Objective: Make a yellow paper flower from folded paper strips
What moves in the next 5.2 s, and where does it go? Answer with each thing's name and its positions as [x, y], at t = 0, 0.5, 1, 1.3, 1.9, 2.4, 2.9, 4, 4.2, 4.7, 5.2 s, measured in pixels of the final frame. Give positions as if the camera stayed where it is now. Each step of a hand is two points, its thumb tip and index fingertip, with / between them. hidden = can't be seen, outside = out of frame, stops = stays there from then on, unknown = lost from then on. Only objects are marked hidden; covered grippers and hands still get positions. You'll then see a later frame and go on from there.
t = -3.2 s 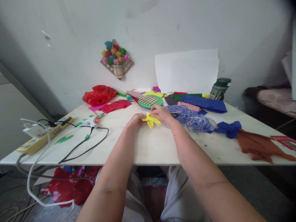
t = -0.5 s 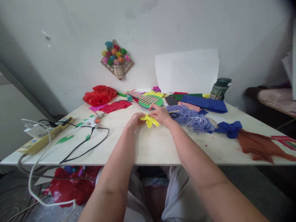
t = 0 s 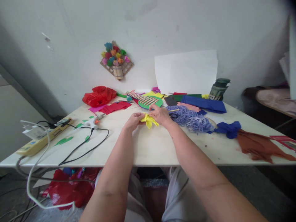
yellow paper flower: [149, 120] [149, 120] [150, 119] [150, 119] [146, 121] [148, 120] [149, 120] [146, 114] [148, 115] stops
left hand: [147, 115]/[147, 117] [148, 115]/[147, 116] [148, 116]/[148, 115] [147, 115]/[147, 115] [146, 114]/[145, 117] [146, 115]/[145, 116] [147, 115]/[148, 115] [143, 112]/[144, 109] [145, 114]/[148, 113] [146, 114]/[148, 115] [147, 114]/[149, 115]

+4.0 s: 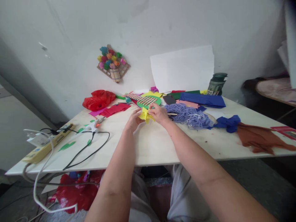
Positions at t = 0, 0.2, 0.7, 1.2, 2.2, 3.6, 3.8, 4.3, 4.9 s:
left hand: [142, 113]/[142, 110] [144, 115]/[146, 113] [145, 115]/[147, 115] [146, 115]/[148, 115] [144, 115]/[144, 112] [146, 116]/[144, 116] [145, 115]/[144, 115] [145, 117]/[147, 115] [143, 115]/[145, 113]

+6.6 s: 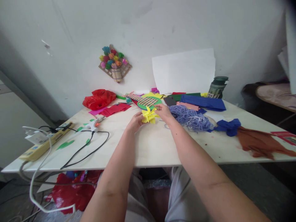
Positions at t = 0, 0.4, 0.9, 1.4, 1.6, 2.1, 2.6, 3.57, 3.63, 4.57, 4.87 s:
yellow paper flower: [149, 115] [150, 118] [149, 118] [149, 120] [149, 120] [150, 120] [150, 121] [149, 121] [149, 121] [149, 119] [148, 118]
right hand: [155, 111]/[154, 107] [155, 112]/[153, 107] [155, 111]/[153, 108] [151, 113]/[150, 112] [151, 113]/[150, 112] [151, 112]/[152, 114] [152, 114]/[152, 115] [150, 114]/[151, 115] [150, 114]/[150, 115] [150, 112]/[150, 112] [150, 111]/[150, 112]

